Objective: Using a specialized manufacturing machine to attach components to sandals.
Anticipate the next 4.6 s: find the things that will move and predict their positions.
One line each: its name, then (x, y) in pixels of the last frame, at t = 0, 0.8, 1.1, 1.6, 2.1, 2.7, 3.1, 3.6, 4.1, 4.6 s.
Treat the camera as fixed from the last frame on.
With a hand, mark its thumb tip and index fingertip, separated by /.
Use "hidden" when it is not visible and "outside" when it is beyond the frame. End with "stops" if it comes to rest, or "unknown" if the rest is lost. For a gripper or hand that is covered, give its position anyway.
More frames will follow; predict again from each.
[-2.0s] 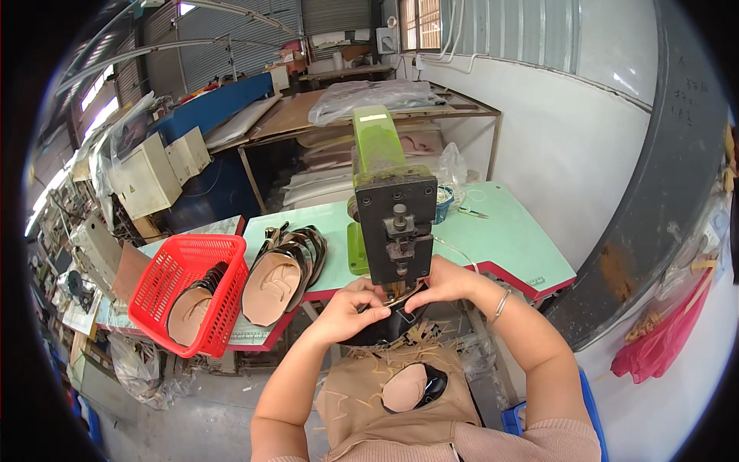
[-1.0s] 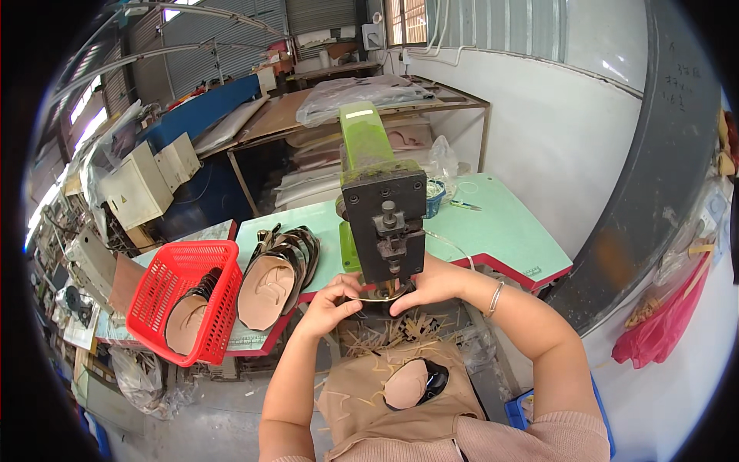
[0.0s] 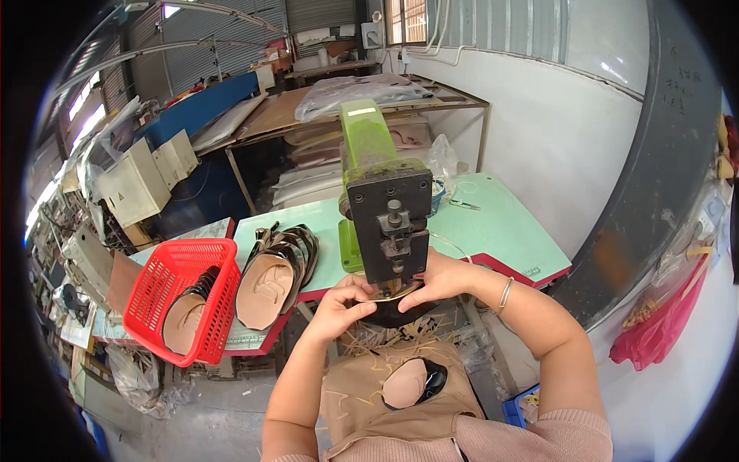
black patent sandal upper with beige lining: (390, 307) (421, 290) (405, 299) (401, 302) (412, 302) (403, 303) (410, 301) (413, 300) (404, 306) (389, 310)
left hand: (374, 310)/(367, 308) (390, 309)/(377, 308) (365, 305)/(356, 302) (400, 319)/(406, 306) (397, 313)/(401, 303) (384, 317)/(382, 301) (401, 312)/(395, 297) (405, 313)/(404, 300) (391, 311)/(387, 300) (377, 299)/(372, 290)
right hand: (403, 310)/(383, 273) (435, 293)/(420, 268) (419, 312)/(381, 277) (404, 314)/(375, 274) (428, 280)/(400, 258) (413, 289)/(383, 263) (412, 288)/(384, 268) (417, 284)/(390, 269) (415, 292)/(390, 269) (416, 303)/(399, 284)

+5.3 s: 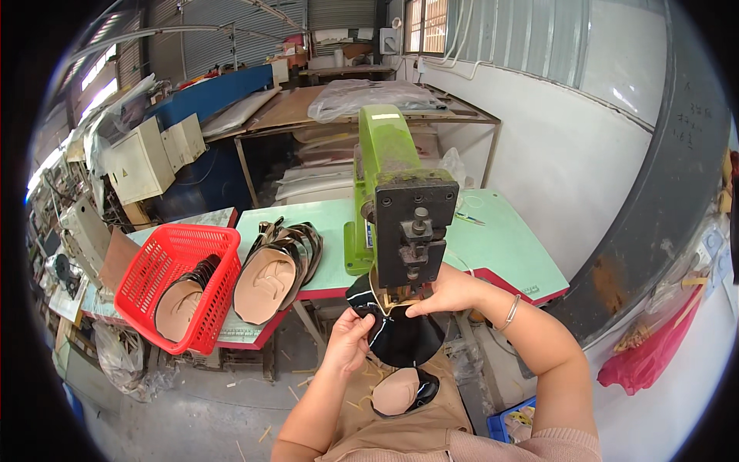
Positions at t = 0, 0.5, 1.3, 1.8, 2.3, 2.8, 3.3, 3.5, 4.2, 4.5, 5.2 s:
black patent sandal upper with beige lining: (397, 323) (402, 328) (406, 323) (412, 321) (395, 324) (372, 314) (358, 306) (354, 315) (387, 313) (399, 312) (376, 313)
left hand: (371, 316)/(370, 307) (385, 313)/(374, 307) (380, 315)/(373, 318) (386, 314)/(379, 317) (371, 301)/(375, 307) (368, 277)/(378, 277) (344, 272)/(349, 284) (346, 287)/(351, 293) (386, 325)/(377, 317) (395, 315)/(384, 309) (356, 315)/(352, 309)
right hand: (409, 312)/(399, 290) (400, 315)/(384, 283) (410, 299)/(407, 287) (412, 294)/(406, 281) (408, 301)/(408, 293) (390, 313)/(395, 298) (362, 312)/(361, 300) (360, 324)/(359, 307) (425, 315)/(437, 302) (425, 303)/(425, 293) (400, 315)/(399, 299)

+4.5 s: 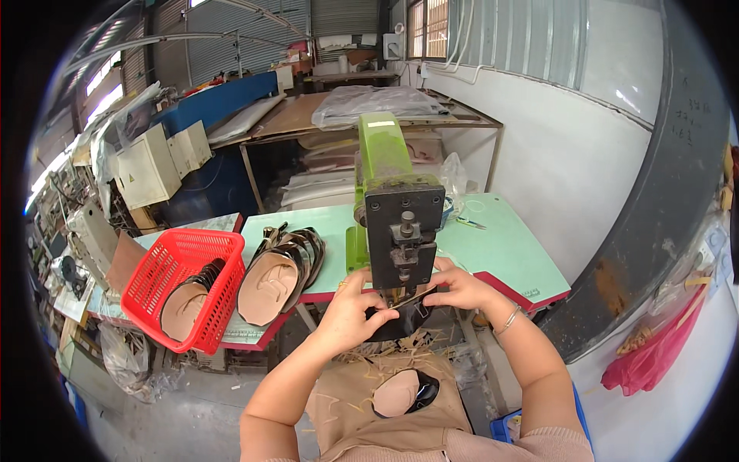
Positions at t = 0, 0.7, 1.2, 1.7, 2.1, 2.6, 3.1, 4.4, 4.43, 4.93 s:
black patent sandal upper with beige lining: (398, 314) (376, 315) (361, 340) (344, 364) (344, 363) (355, 359) (395, 322) (353, 381) (335, 373) (274, 287)
left hand: (394, 317)/(383, 311) (356, 317)/(352, 311) (367, 371)/(362, 369) (352, 387)/(351, 395) (354, 388)/(352, 395) (367, 386)/(366, 384) (393, 327)/(386, 321) (326, 378)/(335, 357) (306, 365)/(313, 346) (259, 277)/(254, 260)
right hand: (424, 306)/(424, 296) (399, 317)/(398, 302) (399, 373)/(409, 366) (378, 385)/(378, 379) (378, 384)/(377, 380) (397, 368)/(399, 367) (420, 299)/(424, 297) (399, 378)/(397, 371) (397, 385)/(396, 373) (410, 413)/(417, 411)

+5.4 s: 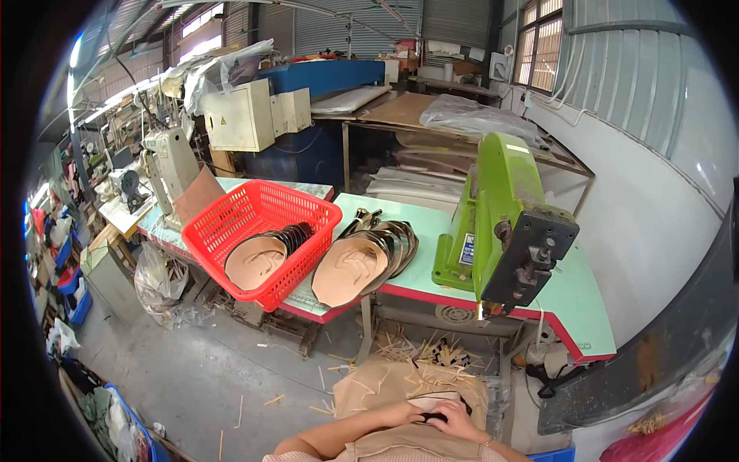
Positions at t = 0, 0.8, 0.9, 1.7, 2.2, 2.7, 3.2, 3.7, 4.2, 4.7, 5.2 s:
black patent sandal upper with beige lining: (436, 408) (486, 339) (488, 336) (472, 327) (485, 326) (475, 321) (479, 318) (491, 322) (489, 320) (504, 325) (495, 323)
left hand: (423, 419)/(422, 416) (463, 342)/(459, 331) (464, 339)/(460, 329) (445, 328)/(442, 318) (471, 327)/(463, 319) (449, 325)/(445, 313) (448, 316)/(444, 310) (461, 326)/(455, 319) (453, 324)/(446, 317) (461, 328)/(457, 322) (441, 308)/(438, 299)
right hand: (430, 422)/(434, 409) (491, 339)/(495, 330) (493, 336)/(495, 328) (478, 331)/(477, 295) (493, 332)/(490, 314) (475, 330)/(475, 295) (481, 330)/(478, 308) (492, 330)/(492, 312) (480, 330)/(481, 299) (498, 332)/(501, 320) (477, 329)/(477, 293)

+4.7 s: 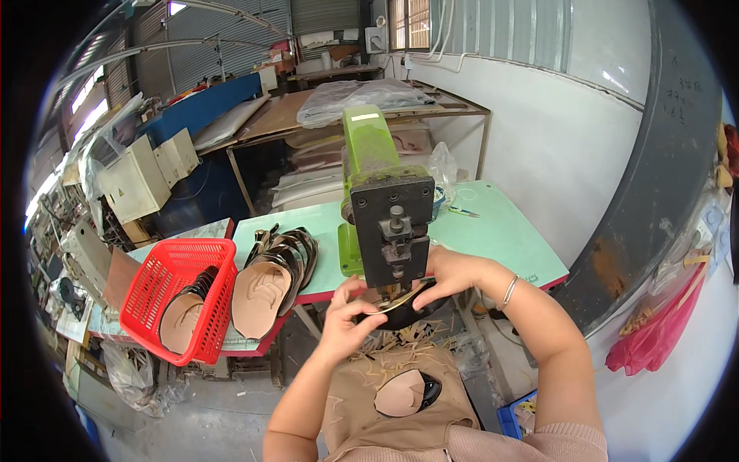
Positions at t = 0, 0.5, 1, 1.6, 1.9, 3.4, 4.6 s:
black patent sandal upper with beige lining: (406, 307) (395, 308) (420, 305) (406, 306) (406, 307) (380, 315) (395, 329)
left hand: (381, 318)/(374, 314) (355, 306)/(348, 298) (400, 322)/(402, 309) (374, 321)/(374, 306) (393, 321)/(386, 307) (369, 298)/(365, 289) (359, 322)/(361, 315)
right hand: (417, 309)/(418, 295) (393, 315)/(378, 280) (427, 304)/(410, 274) (409, 309)/(380, 282) (411, 309)/(381, 284) (402, 313)/(414, 304) (398, 315)/(393, 281)

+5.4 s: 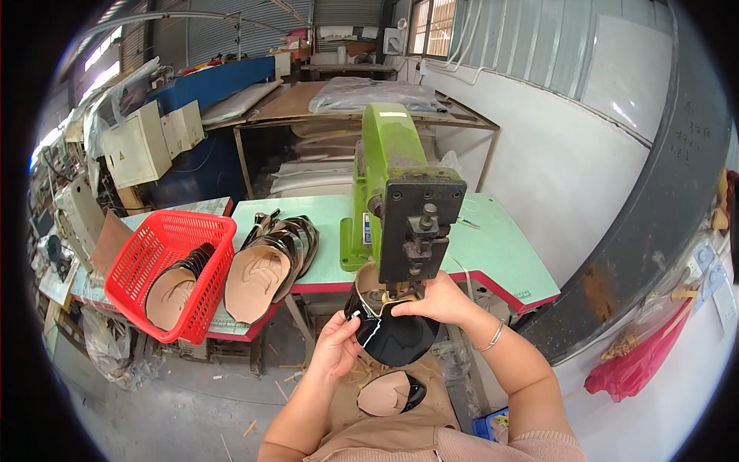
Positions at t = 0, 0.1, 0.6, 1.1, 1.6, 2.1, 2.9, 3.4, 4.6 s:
black patent sandal upper with beige lining: (393, 321) (394, 321) (402, 325) (400, 321) (392, 322) (389, 323) (365, 303) (364, 319) (360, 311)
left hand: (356, 318)/(355, 314) (351, 316)/(349, 310) (384, 310)/(374, 309) (378, 314)/(368, 314) (378, 309)/(370, 309) (372, 292)/(372, 300) (359, 273)/(360, 277) (374, 302)/(368, 296) (348, 293)/(345, 293)
right hand: (395, 313)/(393, 272) (392, 313)/(391, 270) (411, 298)/(420, 275) (409, 304)/(408, 289) (401, 302)/(396, 287) (403, 301)/(405, 292) (373, 304)/(370, 299) (421, 302)/(432, 285) (398, 312)/(391, 277)

